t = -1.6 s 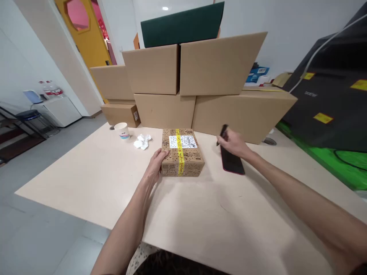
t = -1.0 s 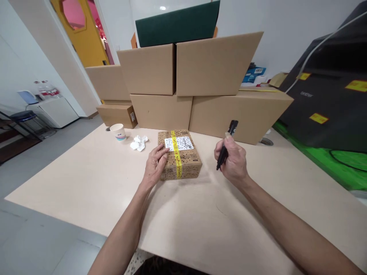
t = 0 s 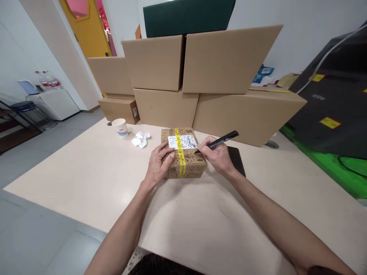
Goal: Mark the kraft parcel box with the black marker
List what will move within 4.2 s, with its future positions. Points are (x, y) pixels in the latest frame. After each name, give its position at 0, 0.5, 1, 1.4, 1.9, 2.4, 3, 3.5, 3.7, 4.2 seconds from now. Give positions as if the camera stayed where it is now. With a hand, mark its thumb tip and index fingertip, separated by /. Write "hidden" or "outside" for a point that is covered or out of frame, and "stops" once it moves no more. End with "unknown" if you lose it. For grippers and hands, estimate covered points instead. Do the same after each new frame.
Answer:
black marker: (217, 142) (221, 144) (220, 146) (218, 147) (219, 145) (221, 143) (224, 141) (220, 139) (225, 140) (211, 147)
right hand: (197, 145)/(204, 152) (198, 143)/(203, 151) (197, 147)/(203, 155) (196, 151)/(203, 158) (198, 152)/(206, 158) (202, 152)/(208, 156) (203, 141)/(209, 150) (202, 140)/(207, 148) (205, 139)/(209, 147) (211, 150)/(211, 151)

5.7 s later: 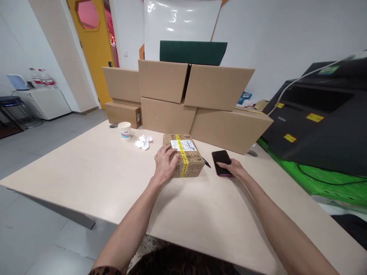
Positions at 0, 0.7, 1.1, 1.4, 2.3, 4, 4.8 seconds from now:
smartphone with red edge: (222, 163) (212, 160) (210, 158) (207, 155) (204, 157) (224, 162) (227, 164)
left hand: (177, 155)/(178, 150) (208, 174)/(205, 172) (209, 176)/(205, 172) (207, 173)/(203, 170) (205, 173)/(200, 170) (203, 170)/(206, 180) (189, 165)/(196, 162)
right hand: (215, 162)/(222, 160) (211, 162)/(212, 155) (210, 164)/(211, 157) (207, 163)/(209, 156) (206, 165)/(206, 156) (225, 162)/(231, 163) (207, 165)/(212, 166)

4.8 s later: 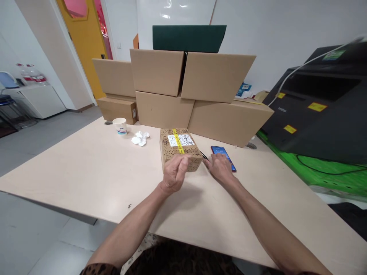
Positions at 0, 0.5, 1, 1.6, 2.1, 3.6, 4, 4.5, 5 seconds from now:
small kraft parcel box with yellow tape: (180, 147) (184, 149) (212, 125) (198, 156) (231, 123) (207, 134) (211, 133) (233, 117) (228, 123)
left hand: (187, 161)/(193, 158) (165, 142)/(164, 143) (162, 142)/(161, 132) (168, 141)/(169, 138) (143, 137)/(152, 128) (168, 143)/(168, 140) (170, 150)/(170, 136) (162, 148)/(163, 131) (172, 153)/(169, 135)
right hand: (205, 159)/(211, 160) (197, 141)/(191, 149) (215, 131)/(200, 136) (198, 139)/(194, 142) (227, 132)/(214, 130) unknown

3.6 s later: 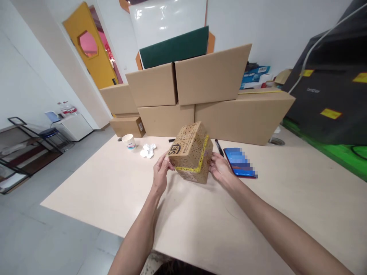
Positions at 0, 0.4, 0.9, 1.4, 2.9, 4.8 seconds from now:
small kraft parcel box with yellow tape: (192, 152) (194, 153) (187, 150) (189, 156) (195, 153) (189, 145)
left hand: (169, 156)/(172, 151) (172, 163)/(172, 148) (160, 164)/(162, 145) (173, 167)/(171, 147) (177, 158)/(179, 151) (157, 160)/(161, 146)

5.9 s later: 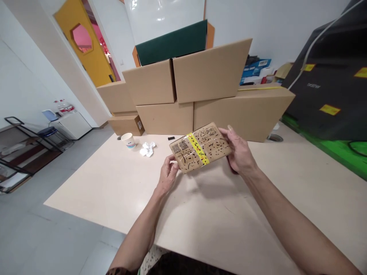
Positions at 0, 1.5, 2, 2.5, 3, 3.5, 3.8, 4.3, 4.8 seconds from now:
small kraft parcel box with yellow tape: (200, 148) (206, 162) (187, 158) (188, 160) (184, 155) (187, 155) (186, 154) (186, 154) hidden
black marker: (216, 142) (216, 142) (216, 142) (216, 142) (217, 142) (217, 142) (241, 134) (263, 154) (250, 160)
left hand: (177, 163)/(178, 156) (187, 173)/(175, 146) (172, 169)/(167, 146) (180, 178)/(163, 144) (180, 176)/(159, 144) stops
right hand: (228, 129)/(213, 129) (225, 168)/(222, 152) (211, 147)/(203, 141) (217, 149)/(208, 141) (219, 147)/(219, 147) (214, 148)/(217, 144) (229, 133)/(229, 138) (229, 145)/(227, 145) (213, 153)/(217, 159)

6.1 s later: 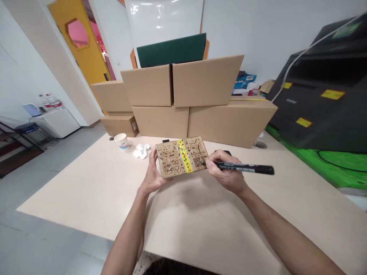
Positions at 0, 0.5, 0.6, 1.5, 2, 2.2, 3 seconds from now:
black marker: (240, 167) (238, 156) (239, 158) (246, 164) (244, 159) (246, 157) (239, 149)
right hand: (207, 160)/(212, 167) (208, 152)/(213, 161) (208, 151)/(212, 160) (214, 157)/(219, 166) (212, 151)/(217, 160) (213, 149)/(217, 158) (209, 142)/(214, 151)

